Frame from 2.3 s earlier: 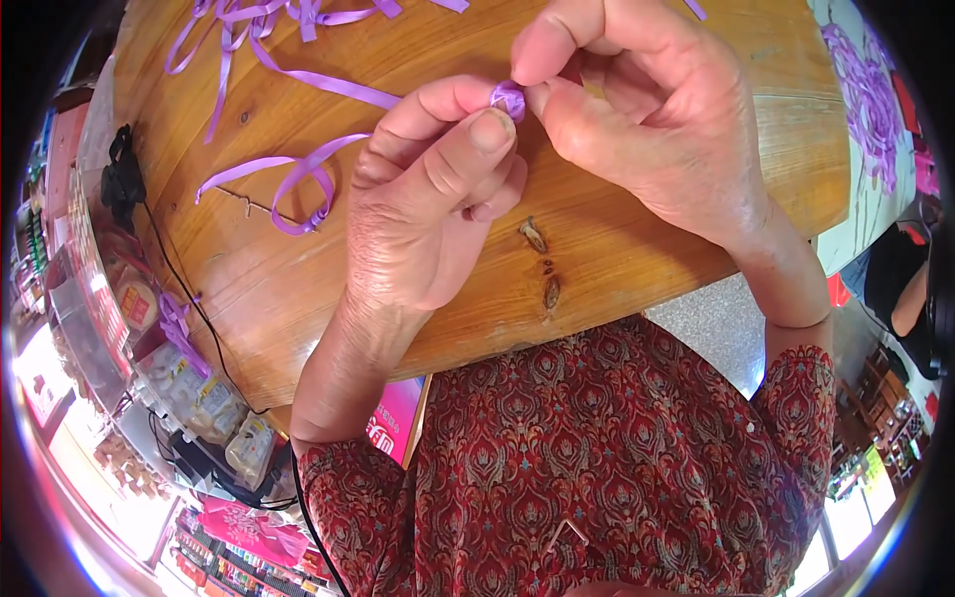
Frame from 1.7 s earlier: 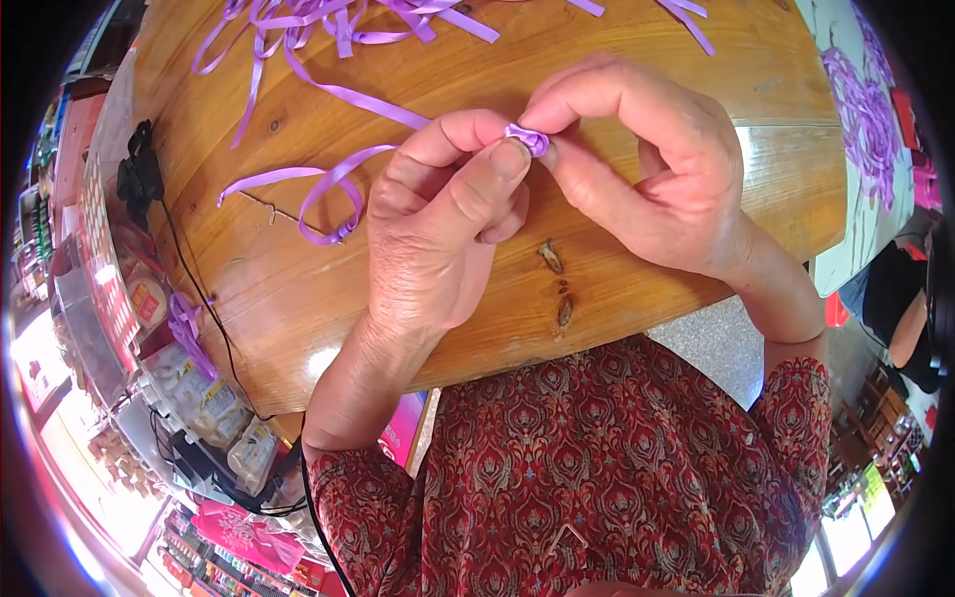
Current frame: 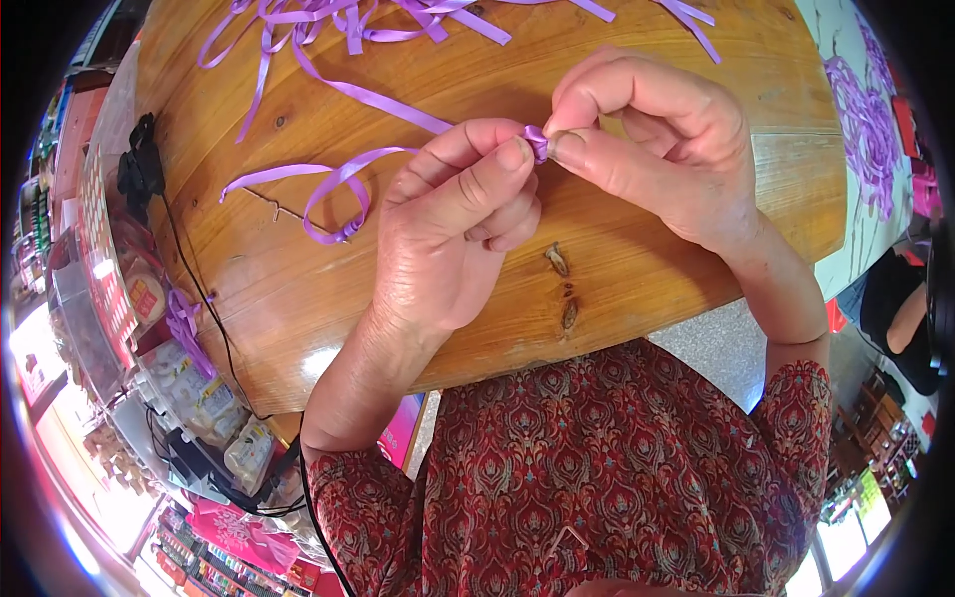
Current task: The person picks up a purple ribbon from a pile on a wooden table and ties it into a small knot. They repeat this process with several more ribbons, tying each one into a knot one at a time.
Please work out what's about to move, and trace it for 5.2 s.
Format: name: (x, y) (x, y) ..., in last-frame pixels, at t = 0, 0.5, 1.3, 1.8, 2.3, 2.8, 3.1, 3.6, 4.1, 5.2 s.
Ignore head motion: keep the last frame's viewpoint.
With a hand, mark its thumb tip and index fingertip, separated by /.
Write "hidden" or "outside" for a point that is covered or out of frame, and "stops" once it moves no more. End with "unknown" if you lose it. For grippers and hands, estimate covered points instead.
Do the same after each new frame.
purple satin ribbon: (346, 172) (343, 172) (344, 174) (339, 174) (299, 155) (303, 177) (307, 171) (318, 169) (321, 168) (327, 175)
left hand: (500, 153)/(524, 135) (492, 148)/(514, 124) (516, 161)/(532, 139) (517, 154)/(523, 133) (510, 145)/(502, 123) (519, 124)/(516, 116) (518, 102)/(512, 105) (532, 123)/(528, 113) (533, 124)/(528, 110) (519, 133)/(518, 122)
right hand: (572, 156)/(561, 132) (564, 152)/(546, 112) (586, 146)/(588, 137) (586, 161)/(560, 83) (614, 136)/(606, 114) (676, 156)/(609, 150) (625, 179)/(547, 179) (567, 129)/(511, 73) (574, 137)/(543, 95) (567, 132)/(522, 103)

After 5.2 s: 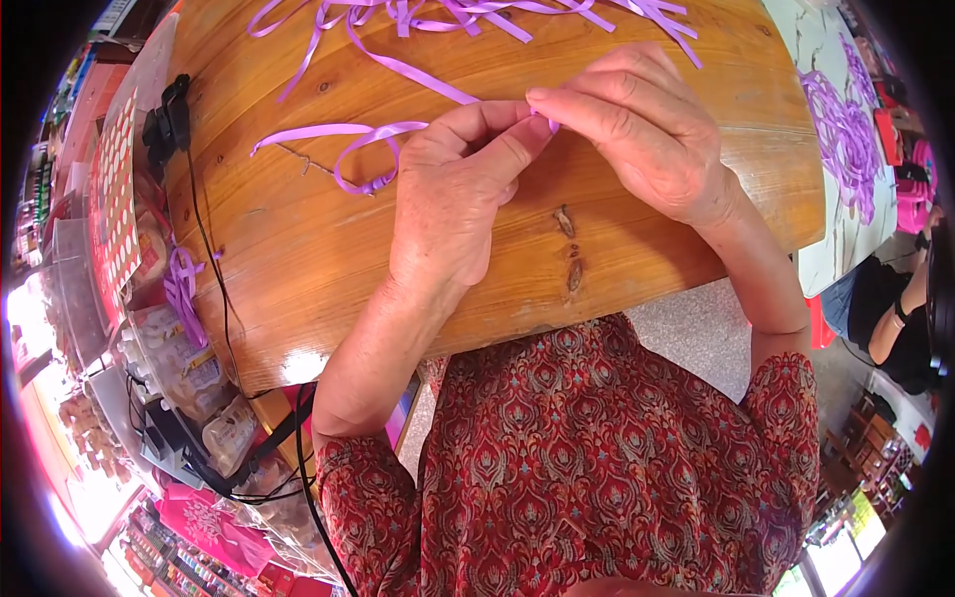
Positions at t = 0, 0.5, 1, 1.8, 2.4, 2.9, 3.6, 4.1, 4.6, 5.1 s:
purple satin ribbon: (373, 136) (376, 133) (383, 136) (386, 135) (396, 131) (395, 131) (386, 125) (378, 119) (370, 120) (488, 116)
left hand: (543, 122)/(542, 116) (531, 109)/(529, 105) (530, 115)/(532, 103) (533, 127)/(538, 106) (550, 142)/(547, 116) (537, 142)/(536, 126) (541, 150)/(541, 145) (518, 134)/(515, 131) (514, 136)/(512, 128) (455, 159)/(438, 104)
right hand: (582, 128)/(551, 95) (580, 115)/(567, 76) (566, 113)/(563, 109) (582, 127)/(569, 95) (609, 116)/(614, 106) (609, 118)/(610, 107) (576, 166)/(560, 118) (605, 137)/(605, 118) (596, 153)/(582, 78) (747, 52)/(741, 28)

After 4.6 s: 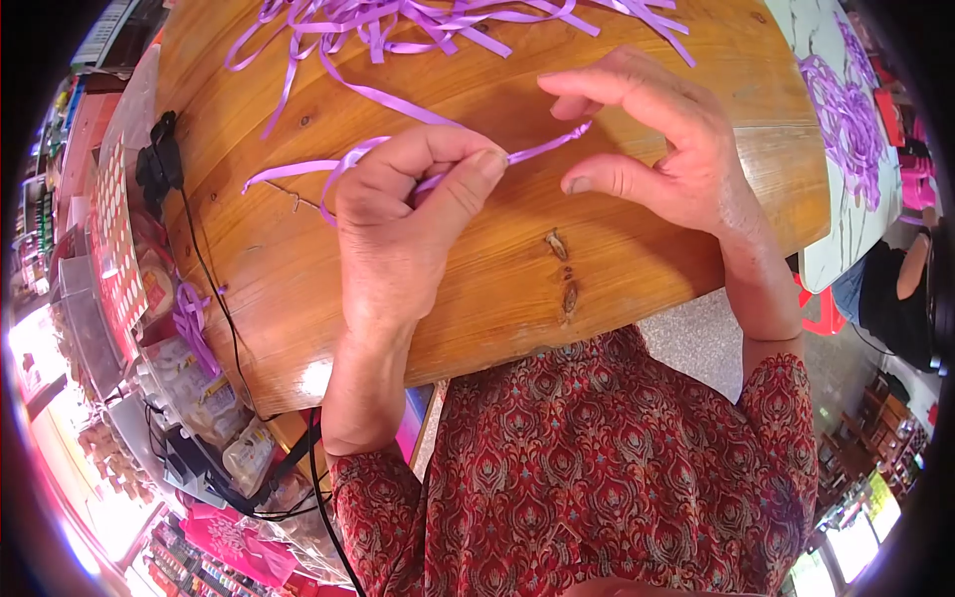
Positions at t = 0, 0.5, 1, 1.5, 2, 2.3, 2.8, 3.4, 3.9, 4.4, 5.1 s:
purple satin ribbon: (349, 160) (470, 136) (399, 182) (396, 182) (431, 152) (442, 156) (418, 167) (468, 99) (448, 65) (500, 176) (457, 225)
left hand: (492, 162)/(490, 153) (437, 187)/(415, 135) (359, 203)/(348, 180) (339, 211)/(312, 179) (420, 181)/(407, 143) (420, 187)/(417, 164) (359, 197)/(353, 188) (182, 283)/(188, 276) (174, 272)/(176, 256) (228, 208)/(238, 194) (425, 203)/(402, 170)
right hand: (576, 171)/(555, 97) (731, 47)/(723, 22) (459, 172)/(417, 151) (417, 183)/(394, 171) (454, 173)/(426, 136) (466, 173)/(422, 134) (540, 118)/(524, 111) (827, 86)/(826, 71) (843, 68)/(832, 45) (840, 48)/(825, 17) (512, 178)/(476, 141)

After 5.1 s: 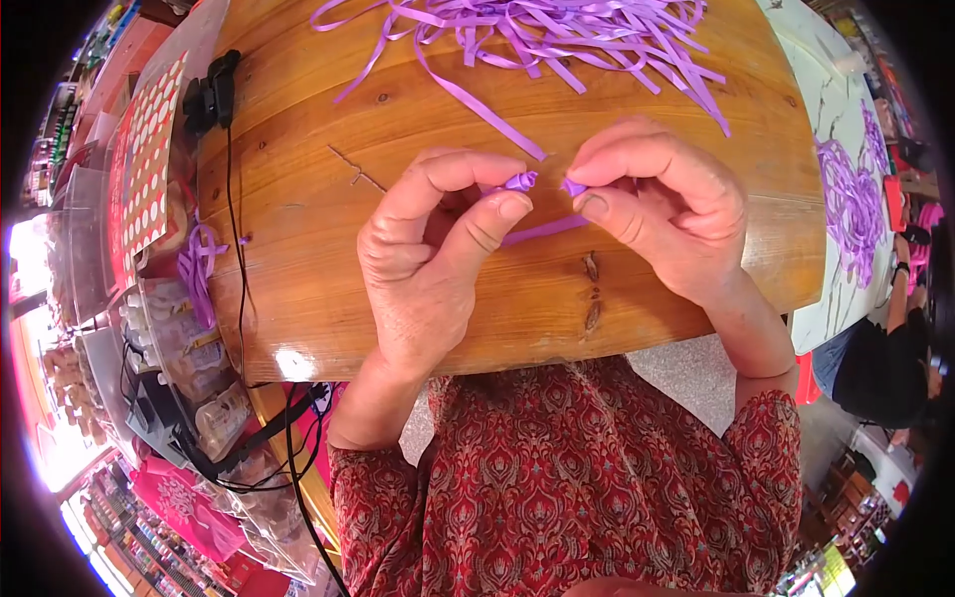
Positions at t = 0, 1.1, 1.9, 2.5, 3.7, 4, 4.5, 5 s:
purple satin ribbon: (543, 230) (557, 210) (563, 238) (575, 227) (594, 202) (724, 141) (836, 180) hidden
left hand: (516, 205)/(510, 171) (547, 224)/(538, 205) (559, 248)/(546, 232) (573, 292)/(561, 283) (508, 197)/(511, 162) (504, 214)/(507, 191) (533, 204)/(538, 196) (456, 176)/(466, 166)
right hand: (594, 203)/(582, 166) (579, 224)/(576, 197) (580, 247)/(580, 212) (580, 294)/(583, 257) (611, 223)/(605, 192) (803, 177)/(803, 156) (831, 151)/(841, 132) (528, 67)/(530, 55)

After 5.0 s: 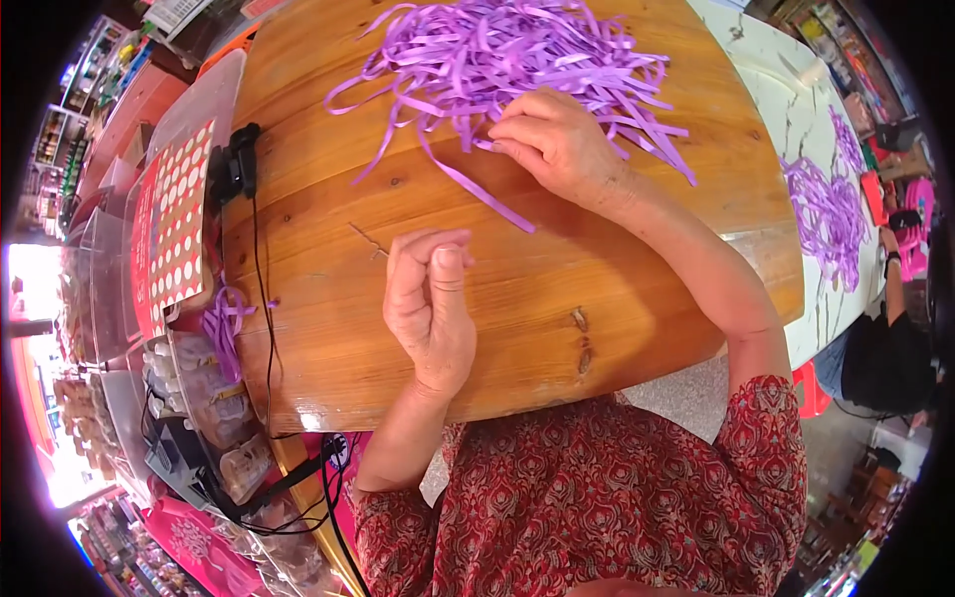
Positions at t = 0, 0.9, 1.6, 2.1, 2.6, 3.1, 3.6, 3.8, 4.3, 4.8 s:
purple satin ribbon: (486, 145) (560, 76) (567, 206) (544, 214) (409, 235) (405, 227) (443, 224) (458, 244) (457, 257) (437, 255)
left hand: (451, 247)/(459, 238) (477, 254)/(479, 252) (542, 263)/(558, 257) (432, 245)/(416, 218) (586, 267)/(589, 255) (573, 249)/(579, 242) (557, 260)/(559, 247) (557, 252)/(556, 233) (535, 250)/(537, 230) (559, 250)/(560, 238)
right hand: (505, 145)/(506, 135) (576, 83)/(567, 80) (693, 167)/(666, 142) (686, 210)/(678, 201) (619, 265)/(621, 245) (603, 267)/(586, 239) (614, 272)/(611, 256) (597, 302)/(580, 291) (579, 256)/(573, 234) (587, 260)/(577, 231)

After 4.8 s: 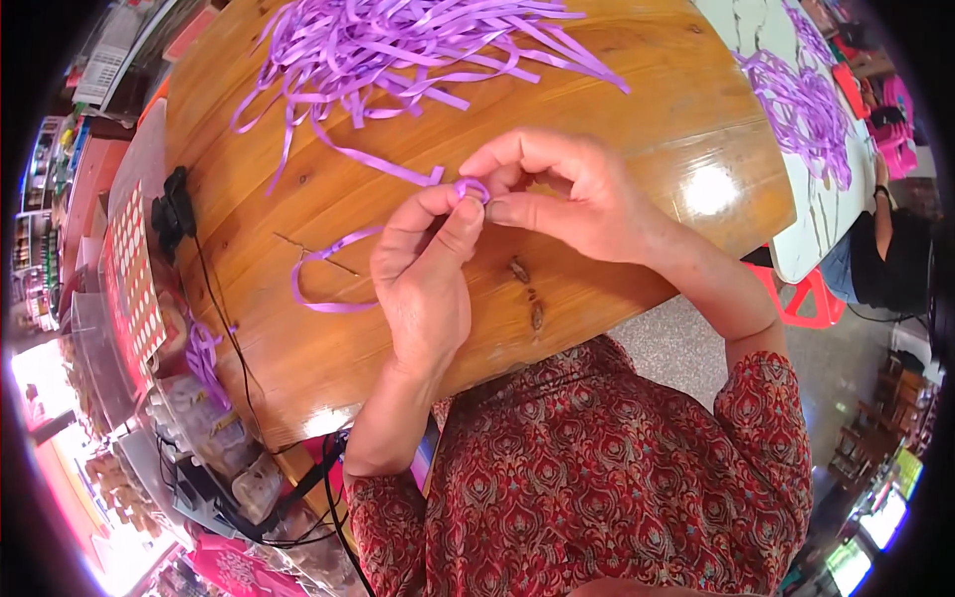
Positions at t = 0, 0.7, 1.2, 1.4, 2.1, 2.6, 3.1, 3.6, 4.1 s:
left hand: (462, 208)/(462, 193) (460, 209)/(461, 203) (474, 215)/(474, 208) (468, 214)/(465, 206) (450, 229)/(448, 206) (461, 234)/(454, 213) (474, 237)/(467, 213) (474, 234)/(462, 212) (465, 234)/(457, 214)
right hand: (496, 211)/(476, 180) (507, 215)/(467, 191) (502, 199)/(475, 174) (498, 213)/(479, 184) (484, 206)/(476, 191) (493, 221)/(475, 205) (502, 208)/(492, 200) (507, 201)/(500, 191) (507, 204)/(481, 175)

